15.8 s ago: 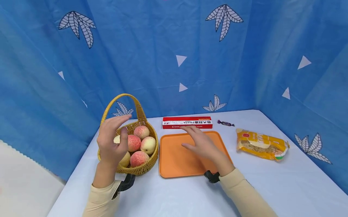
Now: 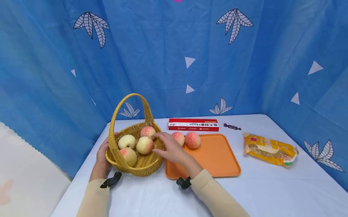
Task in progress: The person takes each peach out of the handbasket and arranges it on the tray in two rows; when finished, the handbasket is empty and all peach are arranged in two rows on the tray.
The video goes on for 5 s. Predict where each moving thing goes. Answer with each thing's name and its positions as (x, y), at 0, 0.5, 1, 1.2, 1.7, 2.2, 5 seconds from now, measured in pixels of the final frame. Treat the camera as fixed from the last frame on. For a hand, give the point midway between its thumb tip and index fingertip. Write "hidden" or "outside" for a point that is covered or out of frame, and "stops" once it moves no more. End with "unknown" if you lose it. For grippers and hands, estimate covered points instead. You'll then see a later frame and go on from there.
pink and yellow peach: (145, 145) (145, 145) (144, 145) (144, 146) (143, 147) (144, 148) (190, 123)
right hand: (151, 144) (144, 144) (142, 144) (142, 145) (143, 144) (143, 147) (191, 117)

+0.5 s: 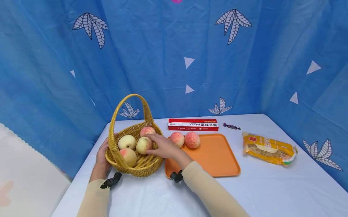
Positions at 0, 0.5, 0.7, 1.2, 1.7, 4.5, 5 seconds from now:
pink and yellow peach: (144, 145) (144, 146) (144, 146) (143, 147) (144, 148) (189, 123) (197, 122)
right hand: (143, 145) (142, 144) (142, 145) (143, 145) (143, 147) (191, 117) (196, 118)

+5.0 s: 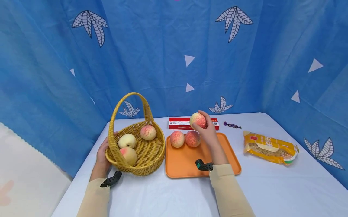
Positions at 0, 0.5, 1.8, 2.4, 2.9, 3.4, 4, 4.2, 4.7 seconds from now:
pink and yellow peach: (198, 121) (204, 126) (208, 135) stops
right hand: (196, 117) (203, 123) (206, 131) stops

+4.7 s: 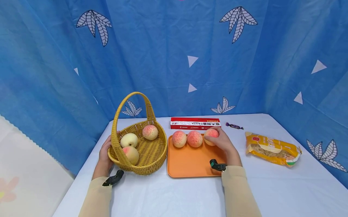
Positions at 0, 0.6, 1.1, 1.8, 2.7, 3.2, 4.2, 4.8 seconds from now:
right hand: (209, 133) (208, 133) (207, 128) (191, 124) (160, 136) (148, 146) (128, 150) (125, 156)

